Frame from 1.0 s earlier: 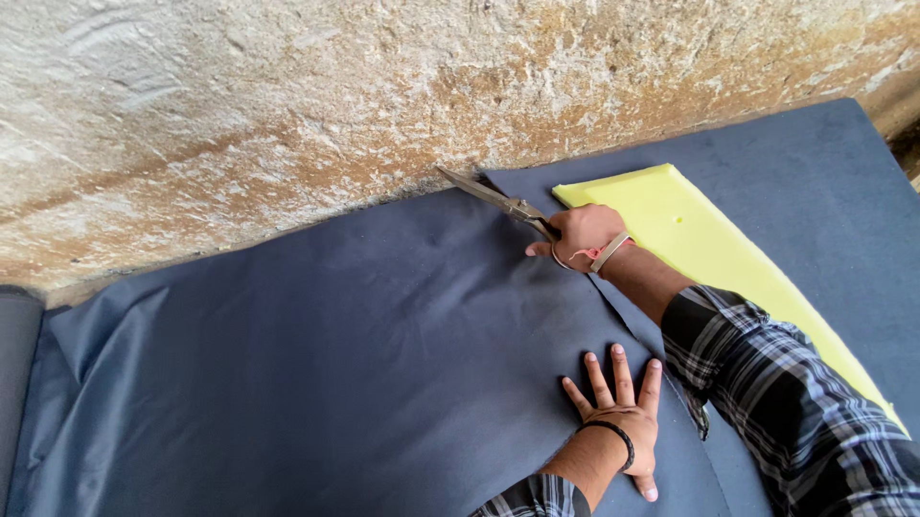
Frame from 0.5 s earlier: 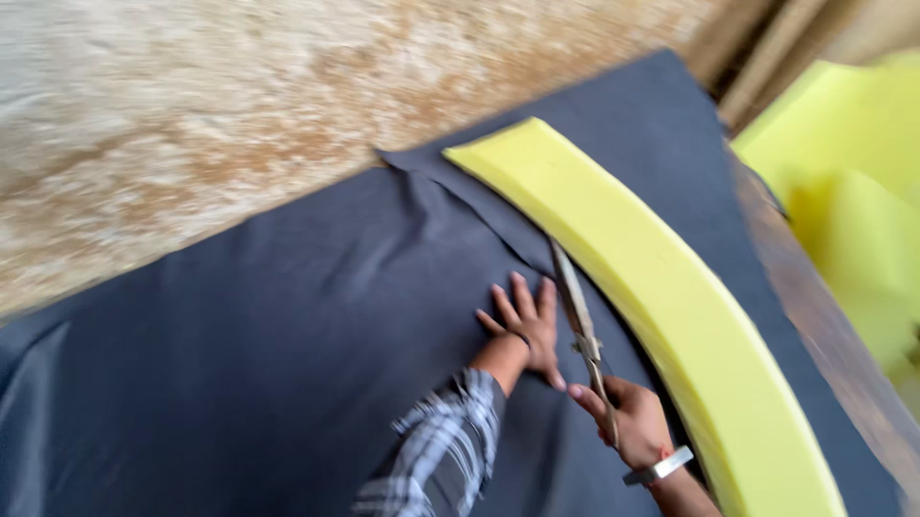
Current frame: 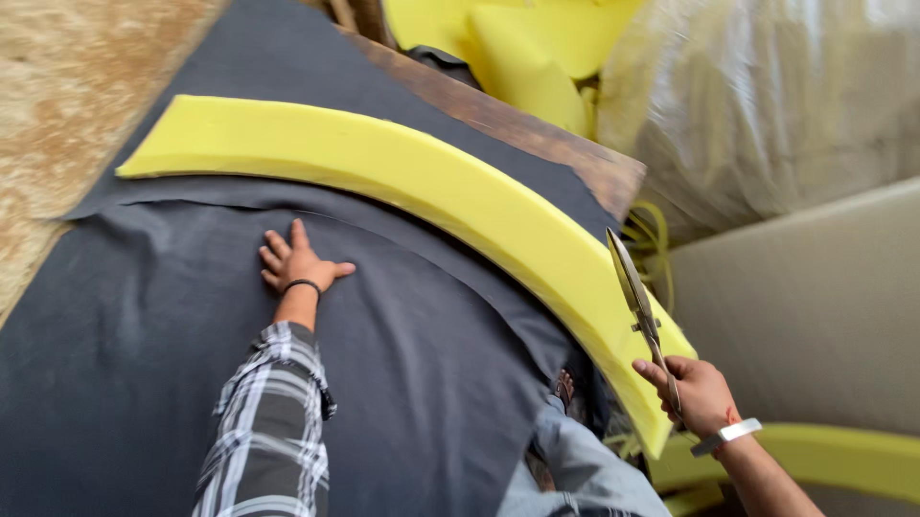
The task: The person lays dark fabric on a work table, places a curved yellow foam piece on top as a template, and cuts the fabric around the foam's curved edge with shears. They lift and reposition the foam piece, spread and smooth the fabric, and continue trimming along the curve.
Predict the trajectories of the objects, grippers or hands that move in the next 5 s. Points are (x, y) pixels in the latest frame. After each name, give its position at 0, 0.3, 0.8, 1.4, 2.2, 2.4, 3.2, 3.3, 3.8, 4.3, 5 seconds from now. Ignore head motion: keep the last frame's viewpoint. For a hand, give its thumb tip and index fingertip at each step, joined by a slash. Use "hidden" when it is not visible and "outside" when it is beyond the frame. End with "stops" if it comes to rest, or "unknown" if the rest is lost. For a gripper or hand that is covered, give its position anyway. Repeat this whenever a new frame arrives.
large metal shears: (645, 322) (693, 347) (701, 308) (680, 306) (631, 276) (620, 268) (590, 230) (577, 220) (541, 215) (509, 198) (466, 139)
dark fabric piece with curved edge: (431, 122) (431, 122) (431, 122) (431, 122) (431, 122) (410, 169) (405, 136) (405, 132) (384, 126) (380, 118) (380, 118)
small dark fabric scrap: hidden hidden hidden hidden hidden hidden hidden hidden (582, 171) (589, 118) hidden
left hand: (350, 267)/(296, 220) (390, 315)/(369, 288) (513, 347)/(493, 330) (562, 327)/(554, 315) (519, 205)/(532, 190) (530, 218)/(532, 213) (557, 183)/(555, 191) (557, 182)/(555, 190) (564, 173)/(567, 174) (574, 127)/(565, 119) (394, 182)/(372, 178)
right hand: (636, 363)/(656, 392) (678, 381)/(688, 409) (703, 341)/(720, 358) (692, 340)/(707, 353) (661, 317)/(682, 309) (646, 306)/(667, 292) (596, 261)/(624, 266) (590, 254)/(618, 256) (578, 243)/(576, 253) (532, 228)/(543, 235) (487, 163)/(510, 154)

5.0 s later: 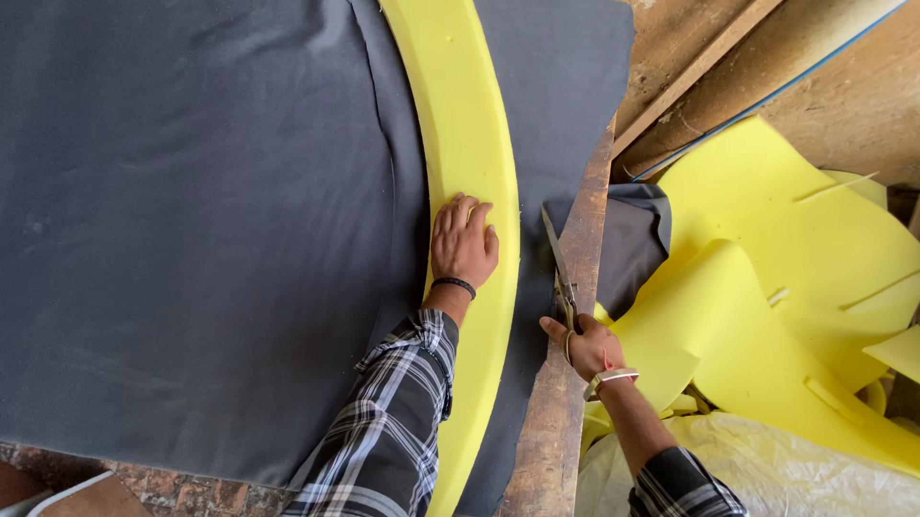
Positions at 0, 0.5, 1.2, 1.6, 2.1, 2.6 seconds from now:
large metal shears: (565, 287) (559, 263) (559, 224) (556, 203) (552, 177) (541, 125)
left hand: (489, 229)/(485, 205) (486, 237)/(484, 213) (498, 165)/(479, 129) (495, 169)/(479, 135) stops
right hand: (543, 320)/(567, 339) (537, 296)/(559, 321) (543, 258)/(569, 285) (536, 235)/(562, 260) (530, 198)/(555, 229) (521, 158)/(552, 191)

